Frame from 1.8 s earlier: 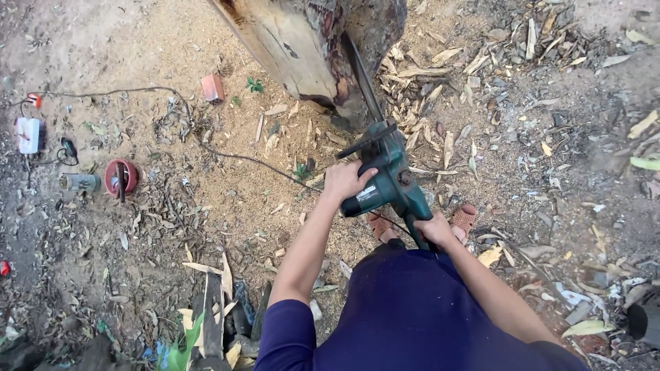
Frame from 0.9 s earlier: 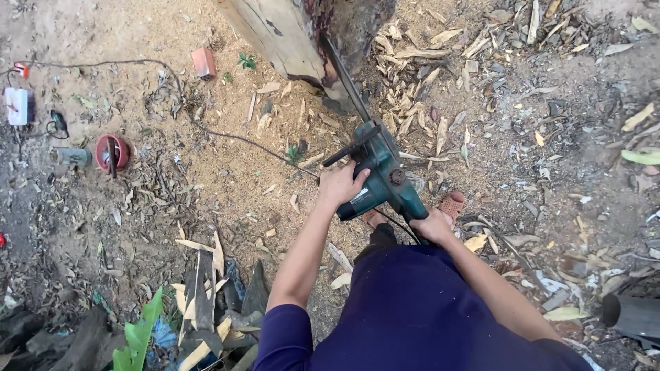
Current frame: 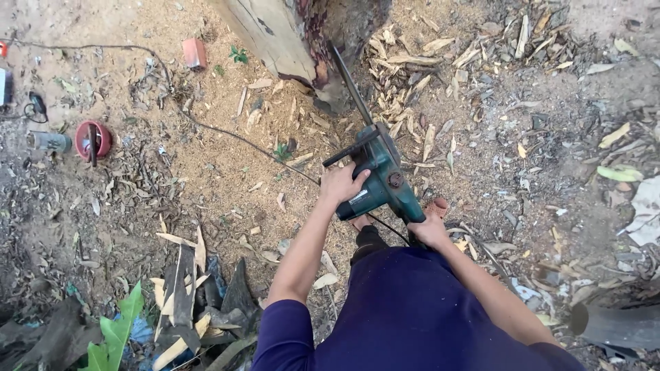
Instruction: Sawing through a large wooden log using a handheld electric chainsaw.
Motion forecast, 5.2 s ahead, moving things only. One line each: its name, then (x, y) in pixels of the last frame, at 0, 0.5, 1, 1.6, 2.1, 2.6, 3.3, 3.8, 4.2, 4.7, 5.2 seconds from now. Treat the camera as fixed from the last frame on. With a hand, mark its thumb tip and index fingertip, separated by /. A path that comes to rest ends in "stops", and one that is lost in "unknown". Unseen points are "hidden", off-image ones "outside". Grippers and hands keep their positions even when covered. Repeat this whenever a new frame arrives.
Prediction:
green electric chainsaw: (379, 165) (403, 150) (399, 156) (435, 138) (455, 120) (471, 97) (453, 103) (421, 126) (405, 140) (421, 124) (416, 129)
left hand: (368, 171)/(355, 174) (393, 155)/(378, 159) (392, 158)/(379, 163) (427, 146)/(411, 152) (462, 122)/(444, 136) (481, 105)/(456, 120) (458, 109)/(436, 124) (415, 133)/(404, 135) (407, 139)/(396, 145) (429, 125)/(412, 133) (424, 124)/(408, 134)
right hand: (408, 224)/(414, 225) (431, 211)/(435, 211) (436, 212)/(441, 213) (474, 197)/(479, 194) (516, 168)/(530, 173) (525, 156)/(534, 159) (503, 164)/(508, 163) (460, 192)/(469, 186) (446, 200)/(454, 192) (458, 188)/(466, 182) (458, 185)/(466, 179)

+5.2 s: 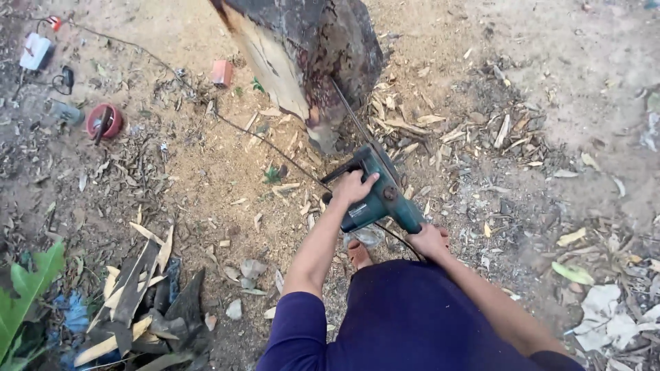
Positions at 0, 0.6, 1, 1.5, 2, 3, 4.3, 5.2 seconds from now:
green electric chainsaw: (376, 179) (375, 191) (389, 172) (384, 172) (393, 182) (328, 191) (327, 188) (328, 184)
left hand: (381, 176)/(370, 182) (379, 188)/(368, 195) (389, 171)/(377, 177) (388, 170)/(378, 175) (404, 200)/(388, 191) (308, 211)/(296, 189) (311, 211)/(293, 196) (307, 187)/(293, 180)
right hand: (404, 237)/(414, 235) (405, 247)/(414, 245) (413, 235)/(420, 232) (414, 232)/(419, 228) (427, 250)/(429, 246) (364, 235)/(349, 234) (369, 230)/(344, 240) (365, 220)/(344, 239)

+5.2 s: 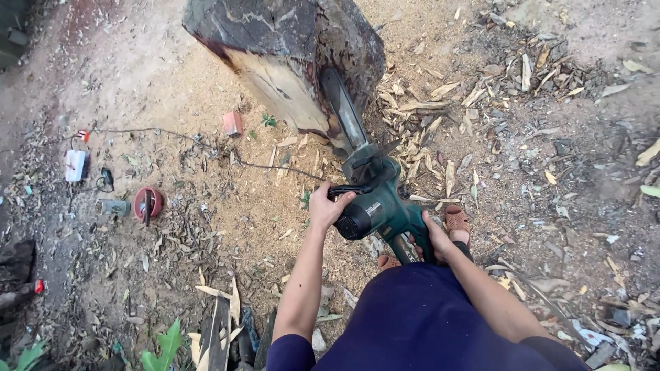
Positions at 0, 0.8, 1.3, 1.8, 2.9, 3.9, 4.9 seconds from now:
green electric chainsaw: (373, 185) (373, 184) (378, 177) (378, 179) (385, 170) (387, 180) (371, 200)
left hand: (355, 195)/(339, 193) (356, 196)/(337, 192) (359, 197)/(339, 186) (355, 193)/(339, 189) (342, 174)/(340, 176) (350, 184)/(344, 189) (362, 210)/(354, 208)
right hand: (424, 208)/(409, 235) (422, 208)/(408, 231) (407, 209)/(411, 224) (420, 207)/(432, 229) (429, 203)/(428, 210) (431, 213)/(430, 210) (410, 236)/(410, 259)

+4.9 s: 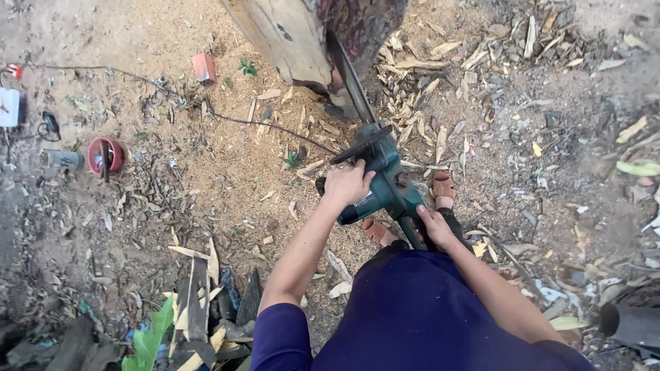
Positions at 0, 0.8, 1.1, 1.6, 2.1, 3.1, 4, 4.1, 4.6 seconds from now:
green electric chainsaw: (379, 165) (396, 155) (401, 146) (397, 142) (393, 143) (401, 169) (464, 64) (469, 60) (463, 48)
left hand: (373, 176)/(361, 172) (387, 165)/(378, 168) (391, 154)/(380, 157) (380, 152)/(372, 150) (378, 154)/(371, 151) (401, 193)/(383, 193) (495, 79)/(481, 90) (503, 68)/(486, 79) (502, 47)/(493, 61)
right hand: (417, 204)/(414, 227) (437, 194)/(439, 216) (437, 187)/(437, 210) (425, 186)/(430, 214) (423, 189)/(427, 211) (432, 231)/(432, 239) (530, 94)/(545, 109) (537, 85)/(551, 98) (541, 69)/(551, 81)

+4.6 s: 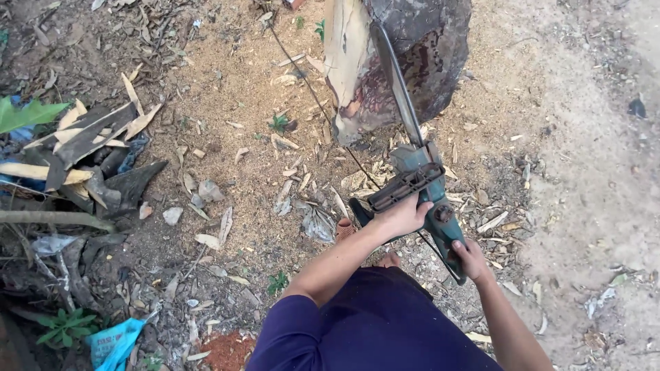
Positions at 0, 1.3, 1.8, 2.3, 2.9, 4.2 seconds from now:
green electric chainsaw: (423, 180) (427, 179) (430, 176) (433, 167) (428, 173) (422, 175)
left hand: (431, 204)/(423, 207) (438, 200)/(428, 204) (442, 197)/(431, 202) (442, 188)/(430, 191) (442, 200)/(429, 207) (436, 204)/(421, 209)
right hand: (448, 242)/(447, 255) (447, 227)/(450, 242) (454, 222)/(457, 240) (450, 214)/(453, 230) (447, 222)/(453, 237) (447, 224)/(450, 243)

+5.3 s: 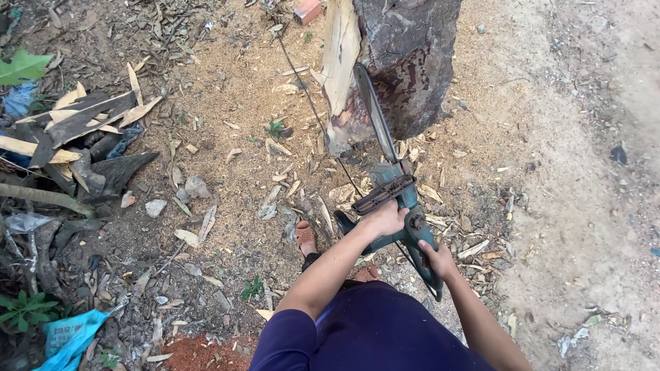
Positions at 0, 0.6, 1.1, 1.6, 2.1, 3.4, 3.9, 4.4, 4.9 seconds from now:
green electric chainsaw: (400, 192) (396, 194) (395, 195) (391, 195) (391, 197) (388, 200) (399, 191) (406, 174) (401, 173)
left hand: (409, 214)/(397, 218) (407, 214)/(394, 218) (405, 215)/(392, 218) (401, 213)/(389, 219) (399, 216)/(386, 220) (396, 217)/(383, 222) (403, 213)/(390, 218) (414, 203)/(401, 208) (405, 204)/(390, 205)
right hand: (416, 241)/(419, 260) (414, 242)/(415, 259) (412, 243)/(413, 260) (409, 244)/(411, 262) (407, 247)/(409, 264) (402, 248)/(402, 264) (414, 241)/(415, 259) (420, 227)/(423, 247) (416, 228)/(420, 246)

